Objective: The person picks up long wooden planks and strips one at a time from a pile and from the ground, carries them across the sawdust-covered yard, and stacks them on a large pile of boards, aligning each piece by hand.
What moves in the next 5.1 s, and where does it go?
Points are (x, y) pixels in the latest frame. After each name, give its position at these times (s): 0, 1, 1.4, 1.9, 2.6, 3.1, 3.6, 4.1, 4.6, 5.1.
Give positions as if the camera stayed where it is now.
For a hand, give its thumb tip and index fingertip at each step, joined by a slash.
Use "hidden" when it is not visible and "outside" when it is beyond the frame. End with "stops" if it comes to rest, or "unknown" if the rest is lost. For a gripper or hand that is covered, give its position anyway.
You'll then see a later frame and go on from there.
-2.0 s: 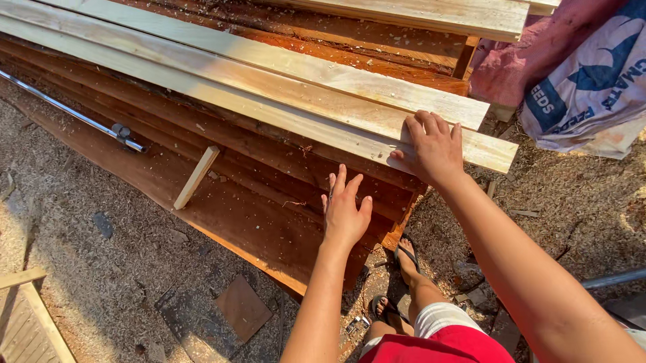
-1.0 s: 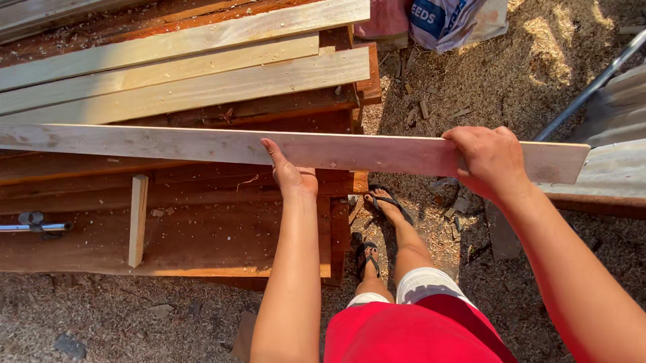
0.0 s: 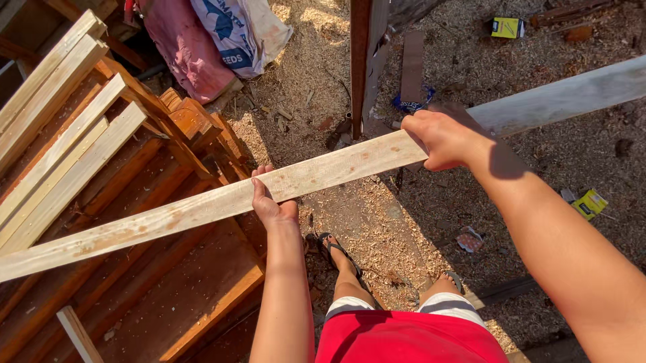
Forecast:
long pale plank with brown spots: (323, 171) (598, 190) outside outside outside outside outside outside outside outside
left hand: (253, 179)/(257, 169) (637, 182)/outside outside outside outside outside outside outside outside outside
right hand: (428, 161)/(407, 135) outside outside outside outside outside outside outside outside outside

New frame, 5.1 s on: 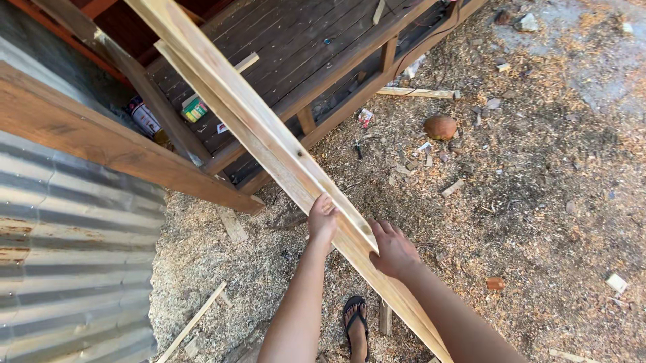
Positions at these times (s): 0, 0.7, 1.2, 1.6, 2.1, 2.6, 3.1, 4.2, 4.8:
long pale plank with brown spots: (313, 202) (309, 212) stops
left hand: (338, 211)/(328, 195) (325, 225)/(319, 213) (322, 241)/(343, 224) (303, 335)/(296, 307) outside outside outside outside outside
right hand: (373, 254)/(371, 216) (367, 237)/(362, 203) (368, 265)/(341, 238) (315, 342)/(270, 307) outside outside outside outside outside

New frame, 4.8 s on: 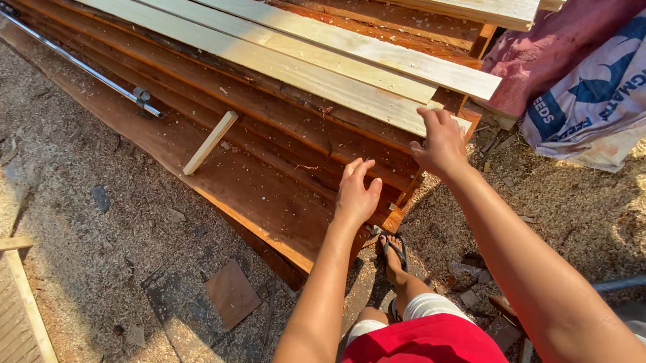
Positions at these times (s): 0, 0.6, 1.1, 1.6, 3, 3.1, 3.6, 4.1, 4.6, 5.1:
long pale yellowish plank: (262, 61) (278, 67) (336, 211) (391, 356) hidden hidden hidden hidden hidden hidden
left hand: (378, 180)/(371, 161) (349, 134)/(332, 130) (369, 193)/(367, 201) (406, 293)/(403, 316) outside outside outside outside outside outside
right hand: (412, 145)/(421, 108) (423, 164)/(425, 126) (445, 298)/(465, 235) (422, 326)/(433, 300) outside outside outside unknown

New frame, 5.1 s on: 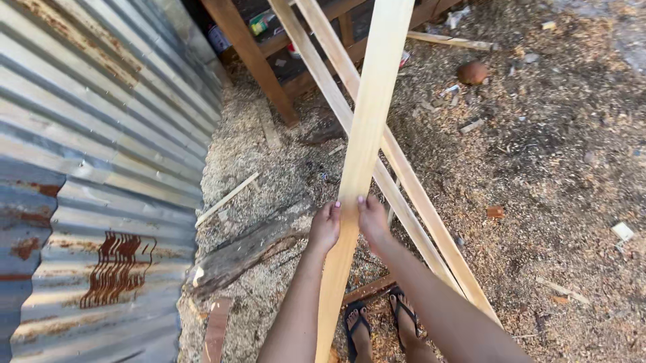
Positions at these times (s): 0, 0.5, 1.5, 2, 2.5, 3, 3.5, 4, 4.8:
long pale yellowish plank: (356, 182) (358, 145) (349, 165) (351, 139) (359, 132) (368, 108) (360, 107) (340, 102) (309, 116)
left hand: (340, 201)/(340, 206) (347, 155)/(345, 157) (346, 164)/(347, 166) (357, 163)/(361, 167) (364, 148)/(367, 156) (371, 115)/(373, 121) (355, 136)/(354, 123) (341, 124)/(323, 114) (235, 209)/(204, 199)
right hand: (359, 198)/(355, 204) (362, 130)/(354, 132) (357, 141)/(352, 144) (365, 136)/(365, 138) (368, 123)/(368, 129) (376, 92)/(380, 95) (371, 105)/(371, 108) (342, 116)/(343, 100) (238, 193)/(222, 163)

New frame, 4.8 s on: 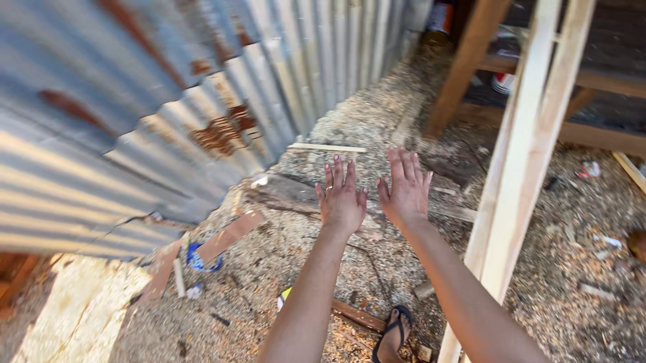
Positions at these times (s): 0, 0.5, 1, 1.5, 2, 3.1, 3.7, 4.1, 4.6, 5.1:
left hand: (364, 191)/(349, 161) (127, 287)/(93, 273) outside outside outside outside outside outside outside outside
right hand: (379, 182)/(391, 148) (148, 273)/(139, 236) (5, 312)/outside outside outside outside outside outside outside outside

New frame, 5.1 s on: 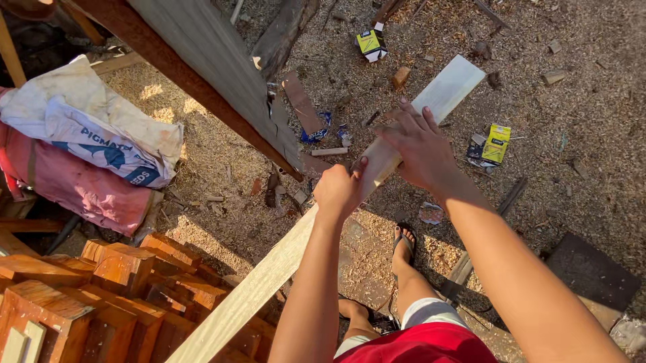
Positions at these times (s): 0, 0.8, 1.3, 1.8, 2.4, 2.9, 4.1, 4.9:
long whitish smooth plank: (318, 222) (418, 72) (437, 5) outside outside outside outside outside
left hand: (365, 161)/(354, 178) (437, 33)/(424, 38) outside/(427, 15) outside outside outside outside outside
right hand: (407, 157)/(378, 127) (462, 37)/(445, 45) outside outside outside outside outside outside

